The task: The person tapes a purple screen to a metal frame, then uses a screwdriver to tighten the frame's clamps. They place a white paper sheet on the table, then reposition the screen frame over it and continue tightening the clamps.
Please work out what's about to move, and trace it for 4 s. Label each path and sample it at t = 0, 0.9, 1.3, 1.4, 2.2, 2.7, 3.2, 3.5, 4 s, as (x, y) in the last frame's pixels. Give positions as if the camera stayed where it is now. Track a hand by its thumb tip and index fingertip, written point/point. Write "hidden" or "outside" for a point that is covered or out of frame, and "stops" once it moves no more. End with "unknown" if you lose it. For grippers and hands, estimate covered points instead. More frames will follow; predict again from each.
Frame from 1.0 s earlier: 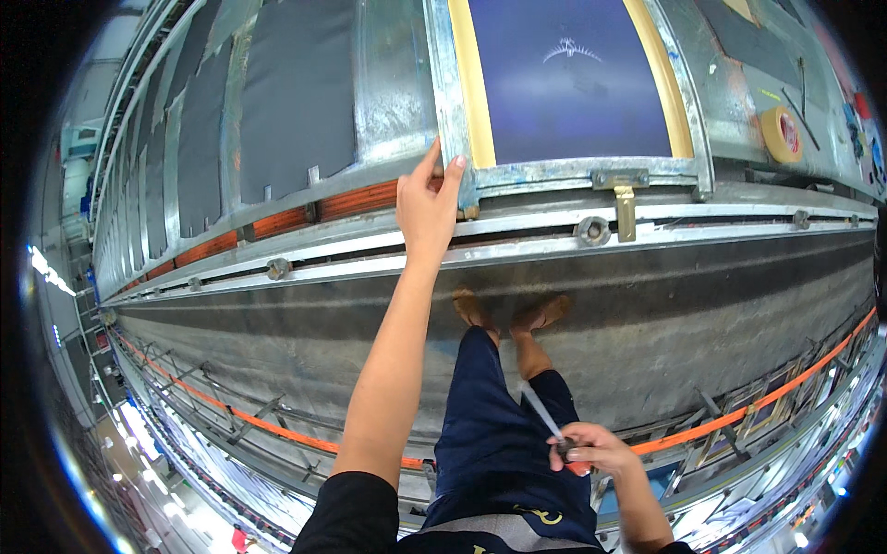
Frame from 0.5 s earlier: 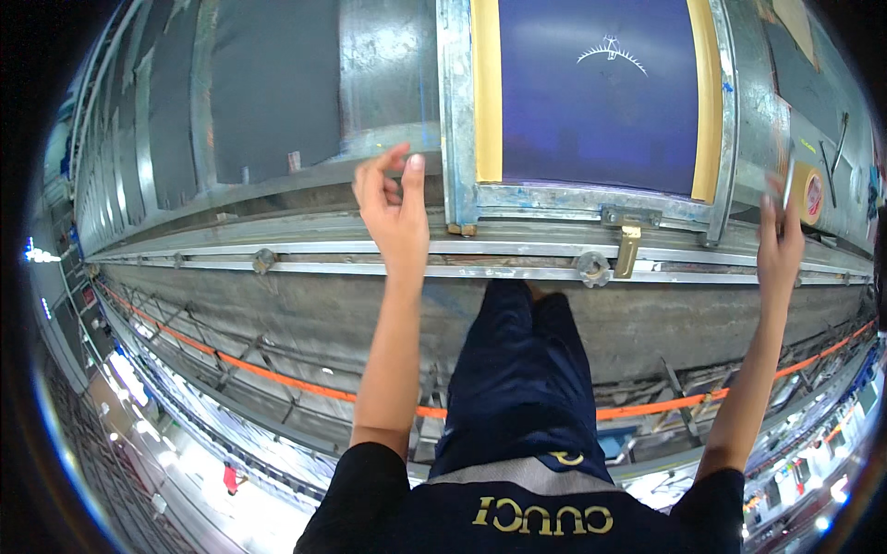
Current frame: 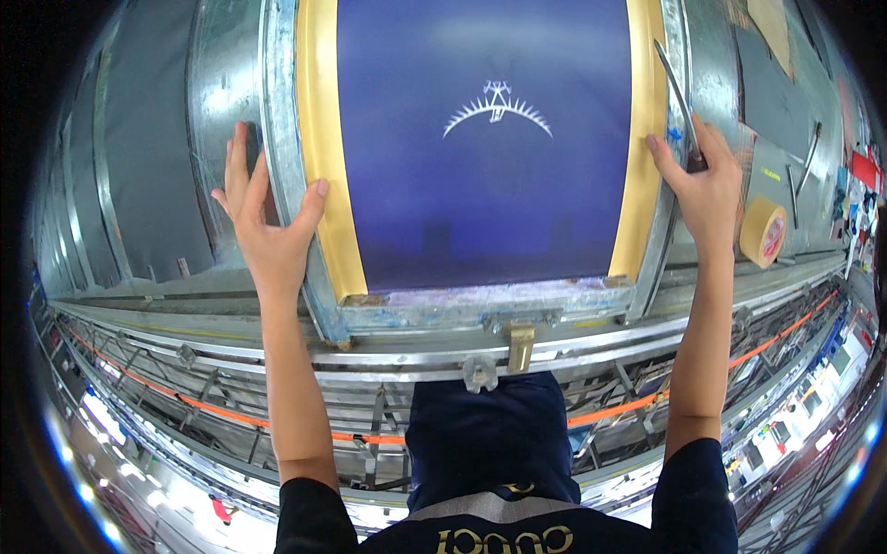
left hand: (323, 184)/(276, 139) (321, 194)/(279, 143) (320, 196)/(281, 146) (316, 194)/(279, 144) (318, 199)/(277, 147) (315, 196)/(277, 144) (319, 197)/(277, 145) (317, 187)/(254, 138) (536, 252)/(517, 161)

